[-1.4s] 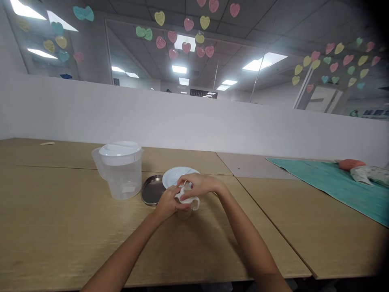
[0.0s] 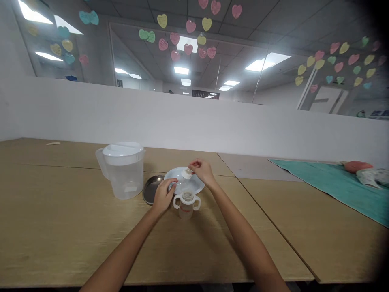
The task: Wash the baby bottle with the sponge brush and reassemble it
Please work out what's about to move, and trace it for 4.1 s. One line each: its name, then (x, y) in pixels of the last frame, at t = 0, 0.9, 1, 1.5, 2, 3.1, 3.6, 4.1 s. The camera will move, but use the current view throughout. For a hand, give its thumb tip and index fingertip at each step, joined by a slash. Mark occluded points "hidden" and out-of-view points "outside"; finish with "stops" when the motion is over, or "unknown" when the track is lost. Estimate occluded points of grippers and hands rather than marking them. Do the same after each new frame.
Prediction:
white screw collar ring: (187, 174) (189, 177) (189, 177) (197, 170) (190, 173) (174, 188) (171, 182) hidden
clear silicone nipple: (189, 170) (192, 174) (193, 174) (201, 169) (193, 170) (175, 183) (196, 165) (196, 176)
thin bottle straw with white weight: (179, 182) (181, 185) (181, 185) (187, 180) hidden hidden hidden hidden
left hand: (176, 184)/(179, 182) (180, 188)/(183, 185) (180, 188)/(183, 185) (180, 188)/(184, 188) (176, 183)/(178, 177) (178, 190)/(175, 179) (177, 184)/(171, 173) (175, 186)/(172, 182)
right hand: (189, 166)/(190, 166) (193, 170)/(195, 168) (194, 170)/(196, 168) (203, 165)/(205, 163) (194, 166)/(195, 164) (172, 177)/(177, 188) (190, 163)/(190, 170) (195, 177)/(196, 178)

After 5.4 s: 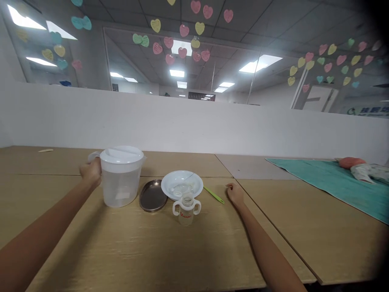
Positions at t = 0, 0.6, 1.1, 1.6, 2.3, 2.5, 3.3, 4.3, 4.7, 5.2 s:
translucent lidded pitcher: (121, 176) (141, 168) (149, 171) (158, 175) (159, 175) (151, 169) (125, 174) (119, 177) stops
left hand: (102, 153)/(102, 160) (148, 144)/(143, 150) unknown
right hand: (230, 188)/(227, 186) (228, 188)/(224, 188) (227, 188)/(224, 188) (227, 188)/(224, 188) (227, 188)/(224, 188) (227, 188)/(224, 188) (227, 188)/(224, 188) (213, 191)/(215, 193) (210, 196)/(210, 194) (215, 187)/(215, 191)

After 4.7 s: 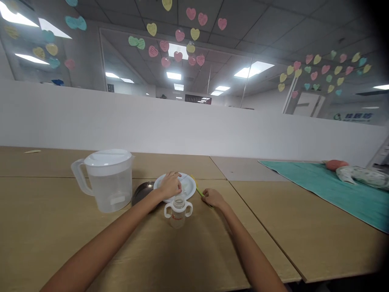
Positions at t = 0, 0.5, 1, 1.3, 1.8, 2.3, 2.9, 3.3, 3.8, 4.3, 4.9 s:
yellow sponge brush with green handle: (199, 191) (205, 186) (181, 179) (189, 176) (182, 187) (190, 176) (187, 178) (190, 177) (193, 179) (193, 179) (191, 181)
clear plastic bottle cap: hidden hidden hidden hidden hidden hidden hidden hidden hidden (174, 185) (157, 179)
thin bottle straw with white weight: hidden hidden (166, 181) (165, 176) (163, 176) (164, 178) (162, 177) (150, 181) hidden hidden hidden
left hand: (181, 189)/(180, 190) (179, 190)/(178, 190) (169, 179)/(171, 180) (167, 180)/(169, 180) (164, 180)/(163, 178) (166, 180)/(164, 180) (163, 178)/(161, 178) (150, 181)/(149, 183) (170, 181)/(167, 177) (175, 189)/(175, 178) (159, 182)/(154, 173)
right hand: (204, 198)/(204, 196) (208, 189)/(209, 193) (195, 187)/(189, 182) (200, 186)/(195, 182) (194, 193)/(189, 193) (201, 183)/(196, 181) (199, 185)/(197, 183) (201, 184)/(199, 183) (203, 184)/(201, 185) (204, 184)/(202, 185) (201, 186)/(200, 188)

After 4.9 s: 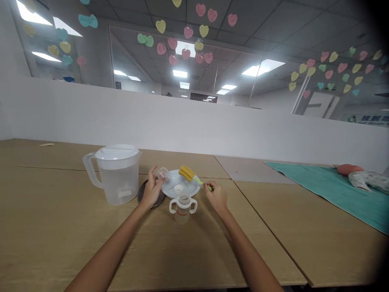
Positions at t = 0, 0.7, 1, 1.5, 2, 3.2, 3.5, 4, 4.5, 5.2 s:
yellow sponge brush with green handle: (195, 178) (187, 188) (186, 186) (185, 184) (183, 188) (189, 179) (188, 180) (201, 171) (201, 170) (187, 180)
clear plastic bottle cap: (162, 174) (171, 182) (171, 182) (171, 179) (167, 186) (153, 185) (154, 185) (150, 185) stops
clear silicone nipple: hidden hidden hidden hidden hidden hidden hidden hidden (187, 185) (169, 180)
left hand: (165, 178)/(159, 168) (173, 186)/(169, 176) (173, 186)/(169, 178) (174, 186)/(169, 174) (169, 183)/(169, 180) (149, 184)/(156, 172) (151, 186)/(155, 177) (187, 181)/(189, 180) (188, 187)/(188, 185) (167, 181)/(170, 180)
right hand: (206, 183)/(204, 186) (199, 190)/(197, 190) (198, 190)/(195, 187) (197, 191)/(196, 188) (197, 192)/(195, 187) (201, 187)/(201, 182) (201, 187)/(200, 183) (209, 181)/(208, 179) (209, 180)/(208, 178) (199, 189)/(199, 185)

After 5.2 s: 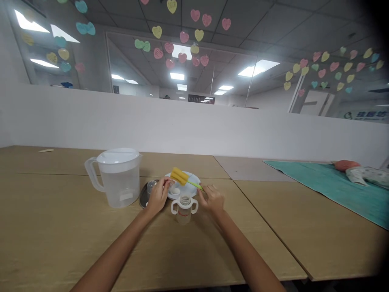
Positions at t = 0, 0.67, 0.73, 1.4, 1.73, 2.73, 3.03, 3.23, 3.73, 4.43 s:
white screw collar ring: (175, 191) (175, 191) (175, 191) (175, 191) (175, 191) (177, 180) (178, 178) (178, 176) (171, 178) (172, 177)
yellow sponge brush with green handle: (188, 182) (193, 180) (196, 178) (200, 179) (200, 179) (200, 177) (200, 177) (198, 177) (193, 182) (192, 182)
clear silicone nipple: (170, 182) (170, 183) (170, 182) (151, 191) (156, 194) hidden hidden hidden hidden hidden
left hand: (169, 183)/(171, 182) (166, 182)/(169, 181) (167, 182)/(170, 181) (153, 186)/(154, 188) (157, 191)/(157, 194) (175, 192)/(176, 194) unknown
right hand: (200, 190)/(200, 186) (203, 188)/(202, 185) (204, 188)/(203, 185) (209, 185)/(210, 184) (209, 186)/(210, 185) (209, 185)/(210, 185) (209, 185)/(210, 185) (208, 185)/(209, 185) (204, 189)/(205, 187) (203, 188)/(203, 186)

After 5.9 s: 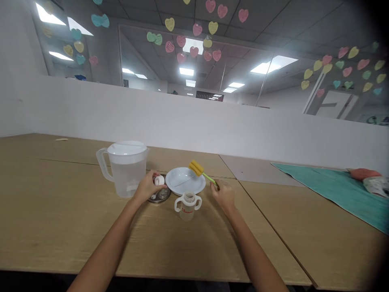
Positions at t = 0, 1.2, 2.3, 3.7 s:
baby bottle with white handles: (188, 207) (188, 207) (195, 211) (166, 171)
white screw collar ring: (159, 181) hidden (163, 193) hidden
yellow sponge brush with green handle: (204, 174) (203, 175) (206, 169) (188, 169)
left hand: (166, 186)/(160, 176) (176, 184)/(177, 180) (201, 218)/(200, 205) (172, 175)/(173, 163)
right hand: (213, 182)/(213, 183) (212, 183)/(213, 185) (214, 180)/(214, 179) (196, 164)/(202, 170)

